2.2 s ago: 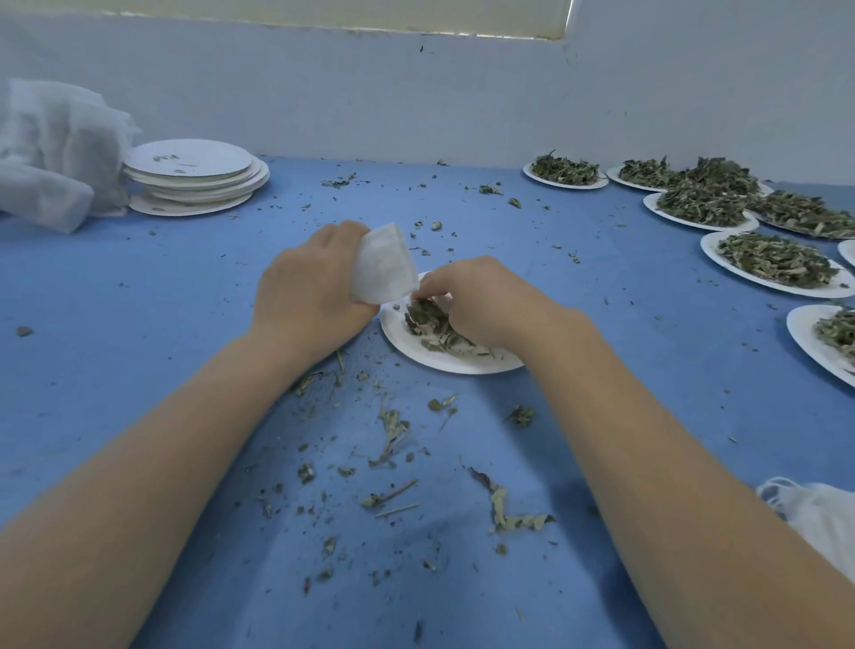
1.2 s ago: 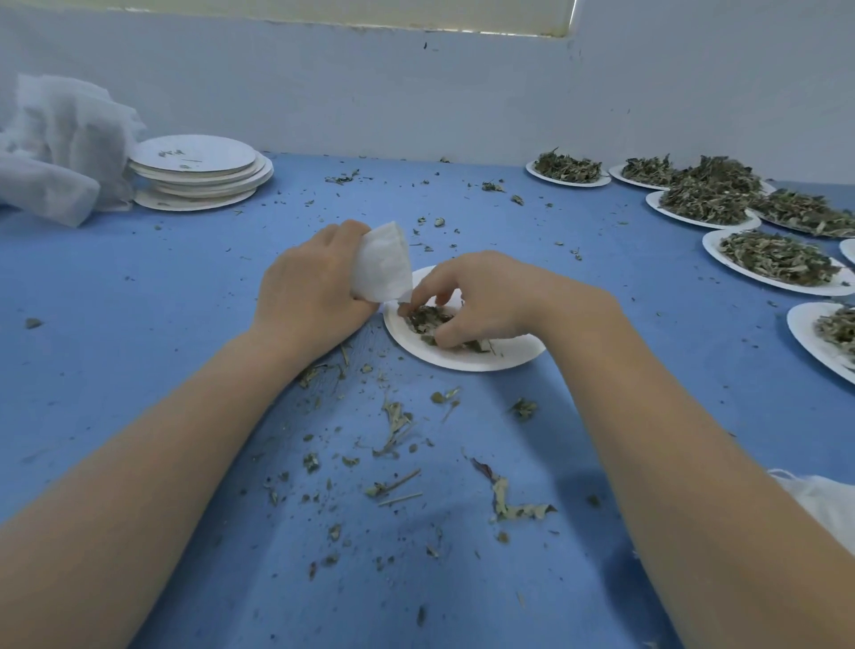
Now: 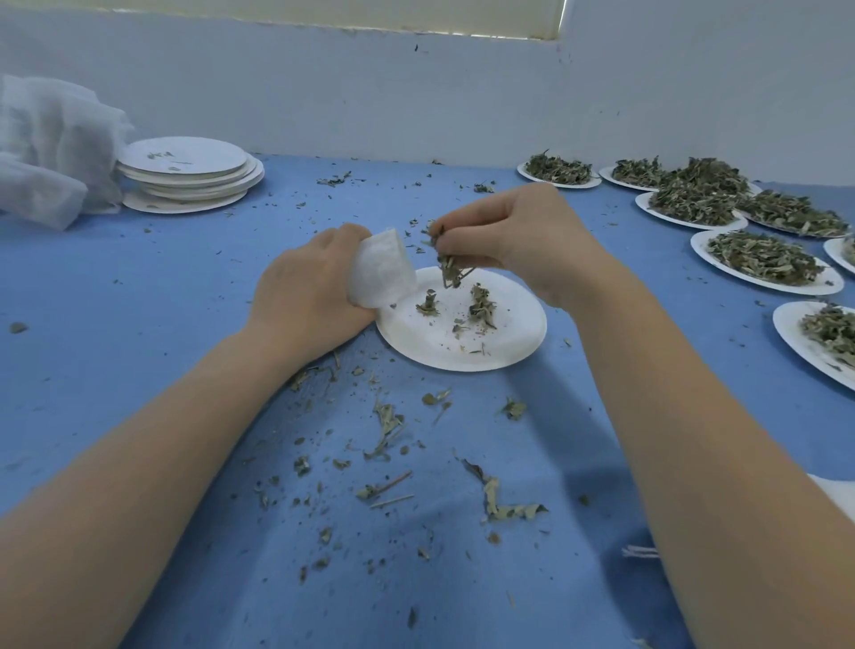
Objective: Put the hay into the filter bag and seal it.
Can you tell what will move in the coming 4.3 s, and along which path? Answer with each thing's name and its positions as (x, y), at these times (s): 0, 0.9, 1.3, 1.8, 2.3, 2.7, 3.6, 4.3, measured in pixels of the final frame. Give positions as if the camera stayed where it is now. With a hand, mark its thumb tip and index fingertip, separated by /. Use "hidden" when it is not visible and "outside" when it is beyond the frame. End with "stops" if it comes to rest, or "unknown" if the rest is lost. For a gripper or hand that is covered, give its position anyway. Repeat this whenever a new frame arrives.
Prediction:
white filter bag: (379, 270) (372, 237) (376, 252) (398, 267) (394, 254) (380, 262) (380, 271) (378, 271)
small clump of hay: (449, 261) (406, 210) hidden hidden hidden hidden hidden hidden
pinch of hay scraps: (481, 309) (481, 309) (481, 309) (481, 309) (481, 309) (481, 309) (481, 309) (460, 341)
left hand: (377, 291)/(363, 238) (400, 260)/(374, 226) (415, 274)/(386, 227) (433, 287)/(408, 239) (386, 285)/(378, 226) (371, 287)/(357, 239) (378, 293)/(357, 247) (380, 291)/(358, 249)
right hand: (442, 250)/(434, 236) (411, 210)/(407, 192) (405, 252)/(380, 233) (423, 263)/(409, 283) (467, 235)/(427, 244) (484, 269)/(444, 284) (440, 304)/(429, 313) (465, 354)/(421, 329)

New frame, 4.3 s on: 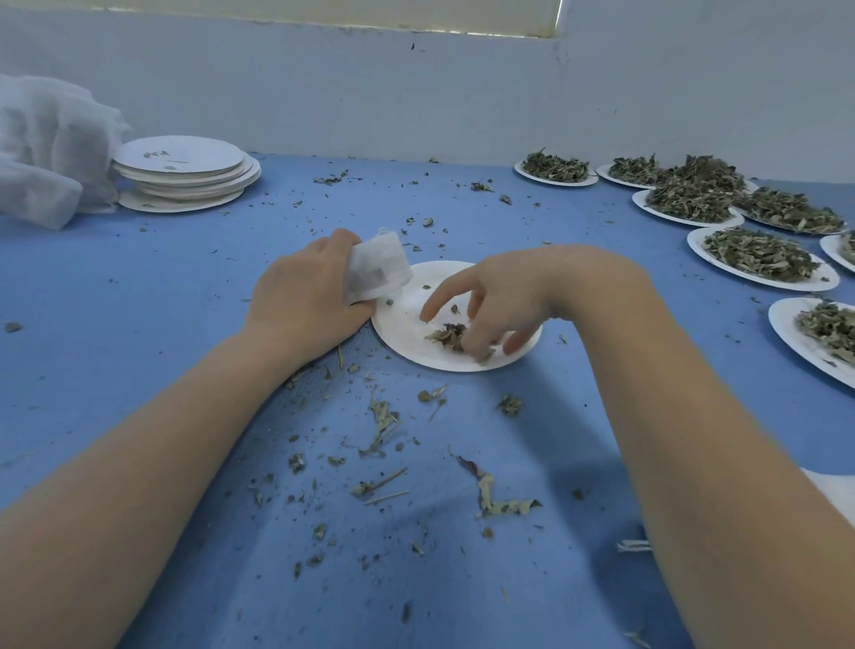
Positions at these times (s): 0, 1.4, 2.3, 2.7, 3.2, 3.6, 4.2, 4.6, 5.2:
white filter bag: (374, 269) (367, 271) (369, 268) (365, 255) (233, 192) (48, 114) (83, 157) (84, 167) (84, 167)
white paper plate: (456, 317) (456, 317) (456, 317) (454, 317) (362, 257) (217, 182) (200, 161) stops
left hand: (376, 289)/(354, 247) (394, 301)/(370, 261) (391, 301)/(371, 261) (384, 281)/(355, 272) (271, 172)/(259, 195) (36, 51)/(82, 130) (110, 185)/(44, 167) (158, 205)/(106, 185) (543, 174)/(534, 158)
right hand: (461, 352)/(417, 327) (403, 272)/(356, 258) (410, 270)/(426, 254) (419, 366)/(458, 274) (305, 300)/(386, 216) (156, 212)/(230, 147) (136, 161)/(207, 145) (114, 139)/(157, 116) (538, 83)/(550, 134)

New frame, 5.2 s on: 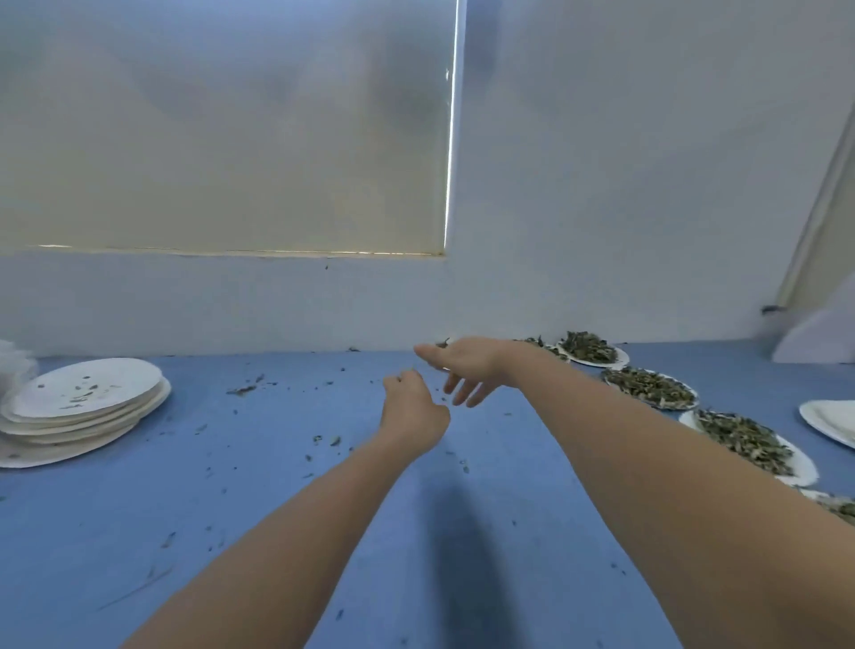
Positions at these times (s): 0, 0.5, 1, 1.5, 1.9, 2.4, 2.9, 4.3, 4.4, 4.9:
paper plate of hay: (463, 354) (463, 354) (456, 358) (448, 363) (412, 373) (386, 530) (387, 590) (385, 615) stops
white filter bag: hidden hidden hidden hidden hidden hidden hidden outside outside (393, 596)
left hand: (433, 404)/(424, 387) (451, 377)/(449, 372) unknown
right hand: (413, 344)/(436, 366) (483, 369)/(481, 380) unknown

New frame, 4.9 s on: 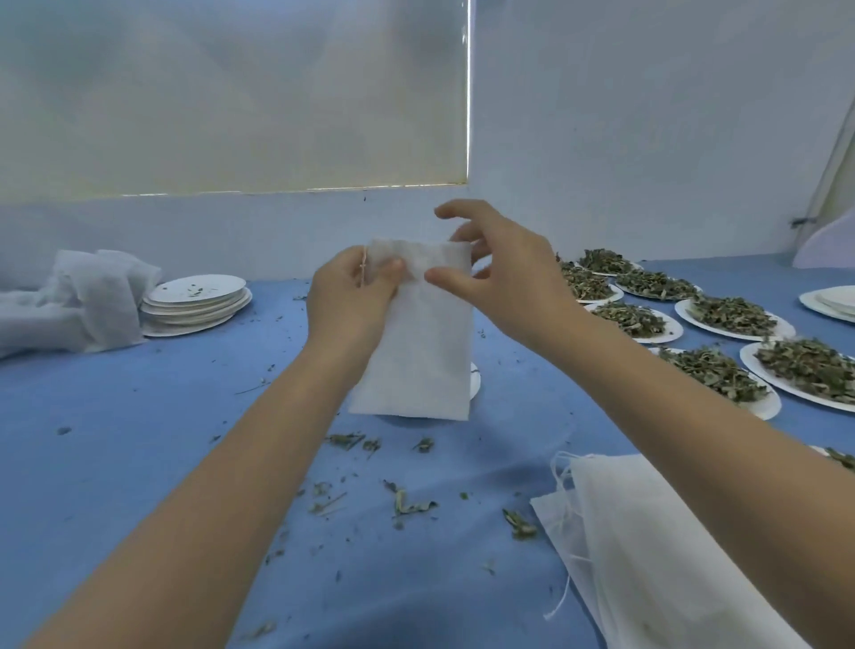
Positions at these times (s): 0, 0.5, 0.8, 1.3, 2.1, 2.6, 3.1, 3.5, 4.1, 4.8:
white filter bag: (417, 331) (378, 318) (372, 326) (350, 332) (335, 294) (327, 309) (345, 324) (306, 359) (311, 380) (318, 385)
bunch of dried hay: hidden hidden hidden hidden hidden hidden hidden hidden (391, 381) (377, 366)
left hand: (394, 254)/(393, 266) (369, 224)/(376, 244) (353, 252)/(361, 263) (364, 254)/(381, 265) (370, 246)/(385, 250) (370, 261)/(392, 260) (404, 342)/(399, 294) (350, 343)/(348, 336) (359, 382)/(350, 357) (373, 382)/(362, 351)
right hand: (424, 271)/(433, 216) (387, 267)/(391, 252) (375, 265)/(373, 260) (364, 268)/(376, 284) (355, 262)/(363, 297) (364, 289)/(385, 312) (396, 274)/(367, 290) (396, 353)/(401, 353) (382, 383)/(375, 369) (372, 357)/(367, 354)

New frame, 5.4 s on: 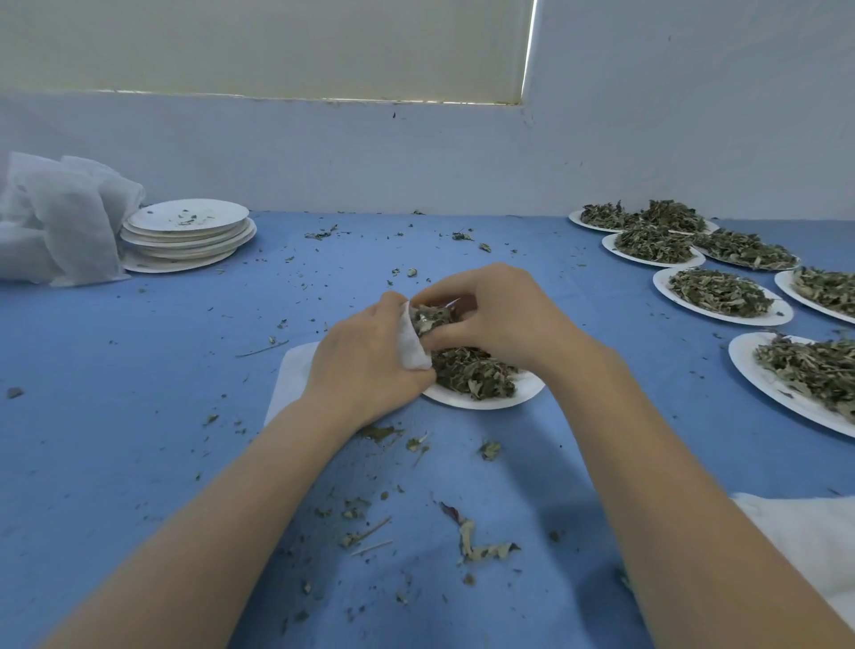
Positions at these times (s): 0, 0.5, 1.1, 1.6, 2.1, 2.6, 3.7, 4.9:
white filter bag: (354, 356) (354, 359) (365, 361) (376, 343) (376, 348) (382, 347) (381, 325) (393, 336)
bunch of dried hay: hidden hidden hidden (485, 361) (481, 353) (430, 311) (419, 302) hidden
left hand: (423, 354)/(402, 308) (427, 358)/(418, 308) (442, 373)/(433, 302) (403, 359)/(388, 310) (404, 362)/(387, 326) (415, 364)/(398, 306) (420, 339)/(403, 295) (431, 352)/(418, 305)
right hand: (415, 345)/(405, 306) (420, 352)/(431, 348) (424, 363)/(420, 366) (457, 390)/(468, 359) (476, 353)/(466, 346) (420, 326)/(421, 299) (431, 353)/(405, 297) (425, 332)/(406, 333)

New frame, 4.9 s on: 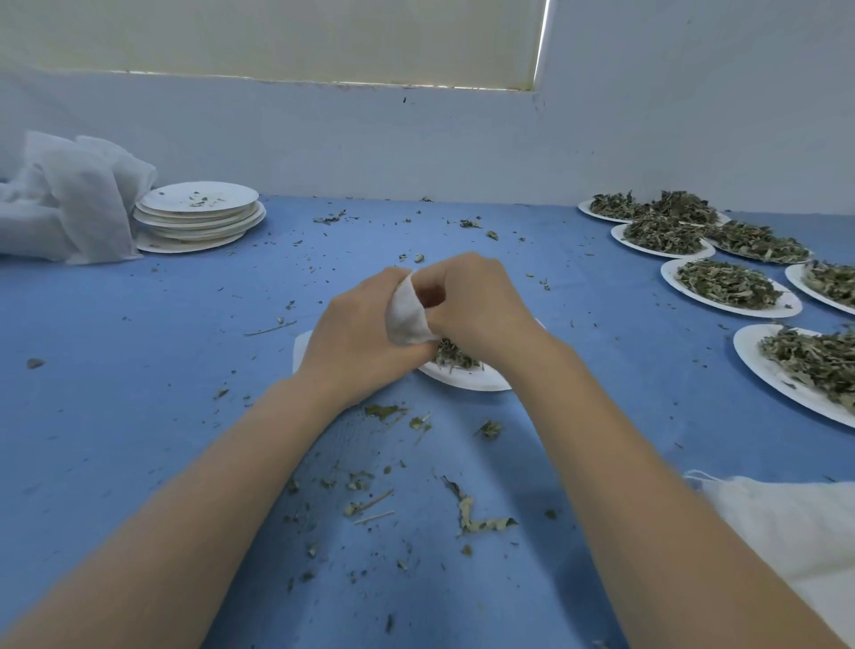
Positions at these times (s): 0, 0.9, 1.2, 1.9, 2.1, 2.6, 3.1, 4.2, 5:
white filter bag: (398, 317) (376, 319) (370, 318) (369, 317) (369, 317) (377, 330) (386, 307) (391, 312) (380, 319)
bunch of dried hay: hidden (442, 335) (449, 331) (436, 335) (441, 342) (454, 304) (417, 269) hidden hidden
left hand: (435, 334)/(424, 288) (396, 339)/(383, 304) (392, 340)/(381, 304) (387, 340)/(375, 306) (388, 339)/(375, 304) (394, 349)/(383, 307) (417, 324)/(391, 292) (428, 330)/(400, 287) (399, 325)/(380, 295)
right hand: (430, 314)/(412, 315) (438, 358)/(430, 334) (444, 333)/(430, 319) (407, 348)/(401, 343) (418, 354)/(422, 356) (447, 290)/(441, 282) (422, 271)/(421, 255) (417, 313)/(393, 299) (430, 328)/(437, 330)

